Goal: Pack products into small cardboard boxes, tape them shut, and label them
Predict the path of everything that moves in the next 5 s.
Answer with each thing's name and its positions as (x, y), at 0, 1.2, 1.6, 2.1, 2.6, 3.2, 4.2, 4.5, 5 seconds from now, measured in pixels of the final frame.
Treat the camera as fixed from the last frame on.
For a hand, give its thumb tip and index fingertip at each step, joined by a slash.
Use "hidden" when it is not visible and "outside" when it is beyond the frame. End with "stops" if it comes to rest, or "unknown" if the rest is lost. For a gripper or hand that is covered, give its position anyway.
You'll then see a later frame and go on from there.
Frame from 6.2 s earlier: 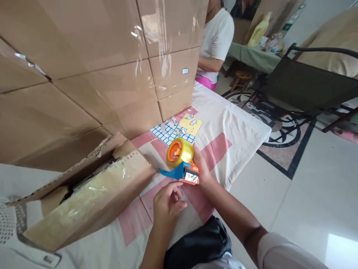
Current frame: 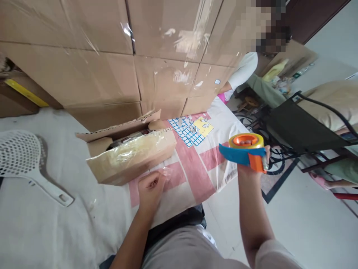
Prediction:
orange and blue tape dispenser with yellow roll: (245, 152) (231, 129) stops
strip of clear tape: (164, 174) (169, 183) (172, 160) (146, 135) (135, 138) (136, 136) (126, 146) stops
left hand: (163, 171)/(162, 187) (173, 179)/(174, 188) (129, 175)/(130, 173) (122, 138)/(131, 119) (153, 155)/(140, 138) (148, 155)/(141, 138) (197, 183)/(198, 183) (194, 178)/(195, 178) (195, 178)/(197, 178)
right hand: (259, 144)/(241, 139) (175, 175)/(168, 165) (215, 144)/(233, 124) (155, 132)/(156, 117) (159, 139)/(156, 136) (155, 141)/(161, 127) (204, 116)/(206, 116) (207, 121)/(205, 118) (209, 125)/(206, 125)

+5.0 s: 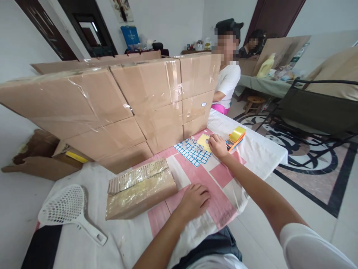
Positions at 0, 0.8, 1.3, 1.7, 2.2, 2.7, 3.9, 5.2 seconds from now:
small blue-edged white label sticker: hidden hidden hidden (206, 149) (207, 148) (176, 172) (172, 174) (168, 175)
left hand: (209, 200)/(211, 199) (209, 203)/(208, 202) (209, 202)/(208, 202) (209, 201)/(207, 202) (208, 201)/(207, 202) (208, 201)/(209, 201) (207, 200)/(210, 198) (122, 210)/(109, 205)
right hand: (210, 141)/(207, 142) (209, 157)/(205, 155) (208, 155)/(208, 155) (203, 152)/(203, 152) (202, 149)/(204, 149) (177, 170)/(173, 162) (173, 173)/(168, 170) (176, 198)/(168, 174)

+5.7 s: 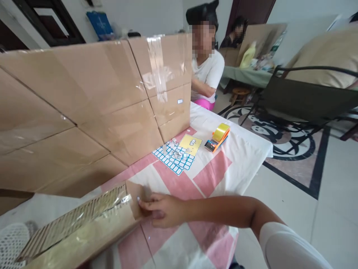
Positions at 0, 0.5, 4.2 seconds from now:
long small cardboard box with old tape: (84, 228) (194, 184) hidden
small cardboard box with torn flaps: (12, 202) (12, 202) outside
yellow product carton: (12, 186) (12, 186) (7, 176)
right hand: (150, 227)/(136, 204) (215, 196)/(210, 191) (8, 181)/(8, 169)

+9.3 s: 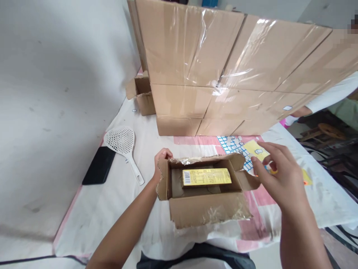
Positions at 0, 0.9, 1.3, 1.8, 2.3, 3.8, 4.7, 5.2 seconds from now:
orange and blue tape dispenser with yellow roll: (306, 178) (306, 178) (306, 178) (306, 178) (306, 178) (306, 178) (306, 178) (295, 180)
small cardboard box with torn flaps: (206, 187) (205, 187) (206, 183) (203, 178) (210, 184) (221, 169) (217, 175) (220, 178)
left hand: (166, 150)/(170, 160) (180, 157)/(175, 160) (182, 151)/(179, 153) (179, 144)/(178, 141) (169, 146)/(165, 154) (178, 177)/(169, 150) (178, 163)/(184, 158) (217, 196)/(220, 171)
right hand: (252, 159)/(253, 145) (236, 171)/(230, 161) (237, 171)/(231, 164) (241, 174)/(231, 165) (255, 182)/(258, 173) (250, 180)/(247, 160) (238, 175)/(231, 161) (312, 194)/(310, 190)

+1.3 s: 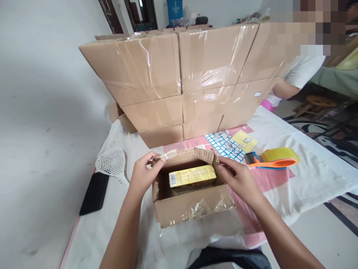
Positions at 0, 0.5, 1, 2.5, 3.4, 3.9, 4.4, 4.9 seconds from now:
orange and blue tape dispenser with yellow roll: (274, 158) (274, 158) (274, 158) (274, 158) (274, 158) (282, 161) (274, 160) (251, 178)
small cardboard box with torn flaps: (191, 185) (188, 182) (193, 186) (196, 170) (198, 176) (199, 178) (200, 171) (200, 171)
left hand: (164, 160)/(162, 163) (161, 154)/(160, 151) (149, 158)/(148, 167) (164, 186)/(145, 163) (162, 173)/(168, 165) (206, 196)/(203, 170) (210, 194)/(213, 179) (250, 189)/(247, 193)
right hand: (220, 166)/(214, 161) (225, 168)/(214, 162) (237, 174)/(236, 165) (229, 172)/(224, 154) (220, 171)/(211, 159) (300, 171)/(298, 167) (273, 159)/(270, 157) (259, 180)/(247, 173)

